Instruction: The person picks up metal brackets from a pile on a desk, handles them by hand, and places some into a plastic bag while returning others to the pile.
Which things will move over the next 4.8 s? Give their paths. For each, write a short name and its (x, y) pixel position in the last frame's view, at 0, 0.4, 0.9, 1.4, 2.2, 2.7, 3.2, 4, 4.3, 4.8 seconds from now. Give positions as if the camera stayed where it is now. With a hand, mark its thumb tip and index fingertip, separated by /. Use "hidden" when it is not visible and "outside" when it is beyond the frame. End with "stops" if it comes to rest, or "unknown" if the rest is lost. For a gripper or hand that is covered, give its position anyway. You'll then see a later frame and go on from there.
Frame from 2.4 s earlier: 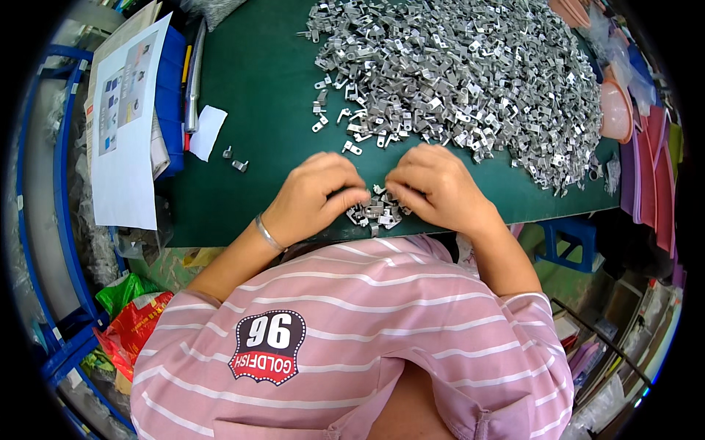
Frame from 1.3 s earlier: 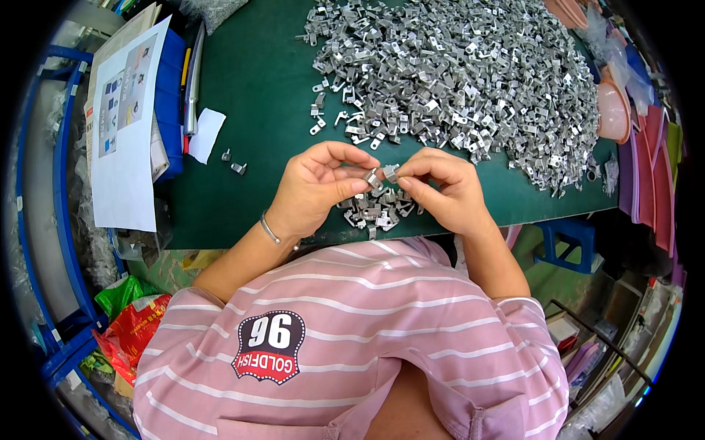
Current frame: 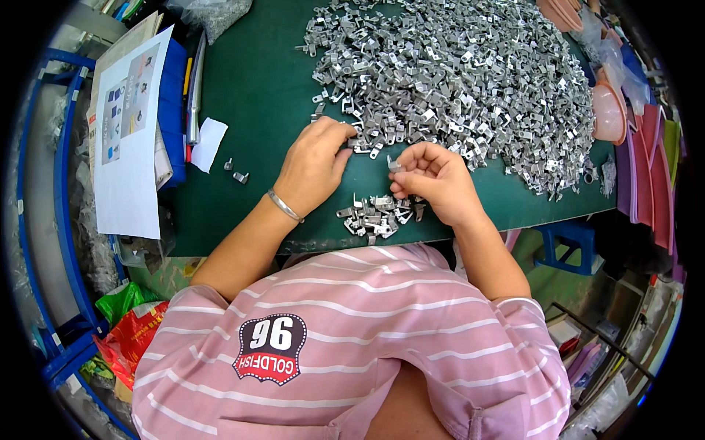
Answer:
small metal bracket: (352, 143) (354, 149) (354, 161) (366, 172) hidden hidden hidden hidden hidden hidden
small metal bracket: hidden hidden hidden (362, 148) (363, 150) (365, 170) (373, 176) hidden hidden hidden
small metal bracket: hidden hidden hidden hidden hidden (390, 170) (395, 184) hidden hidden hidden
small metal bracket: hidden hidden hidden hidden hidden hidden hidden (392, 140) (392, 166) (385, 174)
left hand: (346, 149)/(349, 139) (353, 157)/(355, 143) (348, 165)/(350, 157) (351, 166)/(356, 162) (356, 158)/(360, 144) (358, 165)/(360, 159) (356, 169)/(362, 168) (362, 153)/(360, 145) (360, 169)/(363, 160) (358, 178)/(359, 168)
right hand: (396, 175)/(396, 168) (414, 167)/(404, 169) (393, 173)/(395, 167) (393, 158)/(390, 153) (380, 161)/(385, 155) (398, 166)/(392, 154) (402, 178)/(403, 158) (404, 146)/(397, 135) (405, 160)/(396, 156) (399, 172)/(393, 166)

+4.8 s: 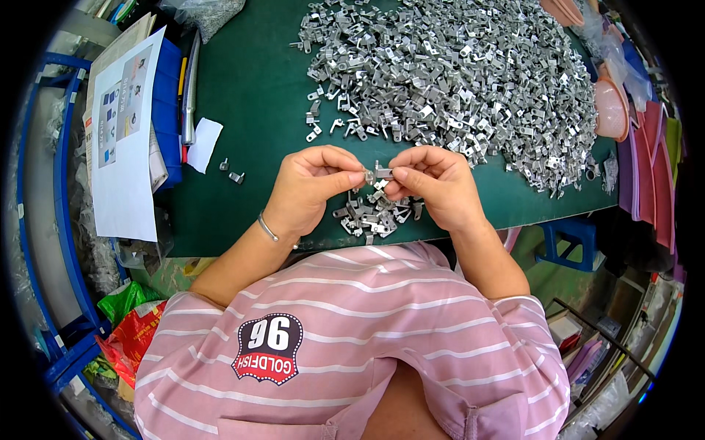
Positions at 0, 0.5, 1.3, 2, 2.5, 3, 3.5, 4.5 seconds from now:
small metal bracket: (369, 175) (368, 177) (347, 166) (346, 170) (347, 181) hidden hidden hidden
small metal bracket: hidden hidden hidden hidden (358, 152) (387, 178) (382, 182) hidden
left hand: (355, 177)/(355, 167) (358, 178)/(361, 166) (341, 171)/(345, 143) (338, 176)/(333, 145) (338, 188)/(334, 159) (361, 207)/(360, 192) (335, 134)/(333, 120) (365, 187)/(361, 154)
right hand: (397, 170)/(390, 164) (394, 173)/(391, 166) (385, 189)/(382, 184) (365, 144)/(368, 138) (369, 158)/(364, 149) (394, 178)/(385, 164) (396, 171)/(399, 163) (382, 185)/(388, 171)

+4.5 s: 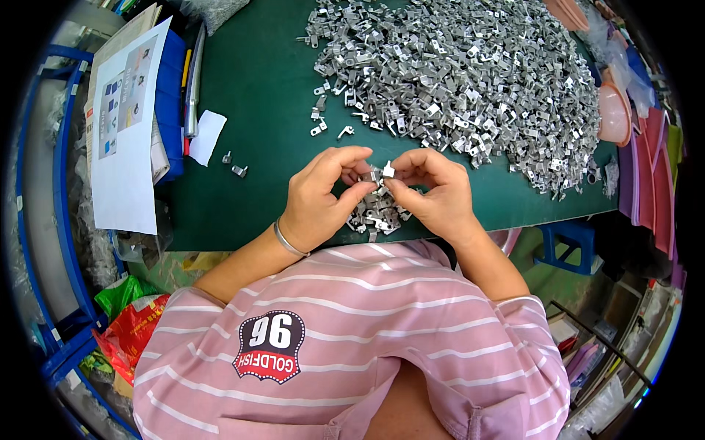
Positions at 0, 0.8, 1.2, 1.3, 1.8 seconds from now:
small metal bracket: (372, 175) (362, 186) hidden hidden hidden
left hand: (370, 183)/(366, 150) (364, 192)/(367, 180) (337, 138)/(341, 129) (341, 142)/(344, 135) (343, 162)/(337, 155)
right hand: (387, 182)/(393, 167) (388, 180)/(387, 170) (387, 147)/(389, 140) (384, 145)/(385, 136) (374, 180)/(372, 157)

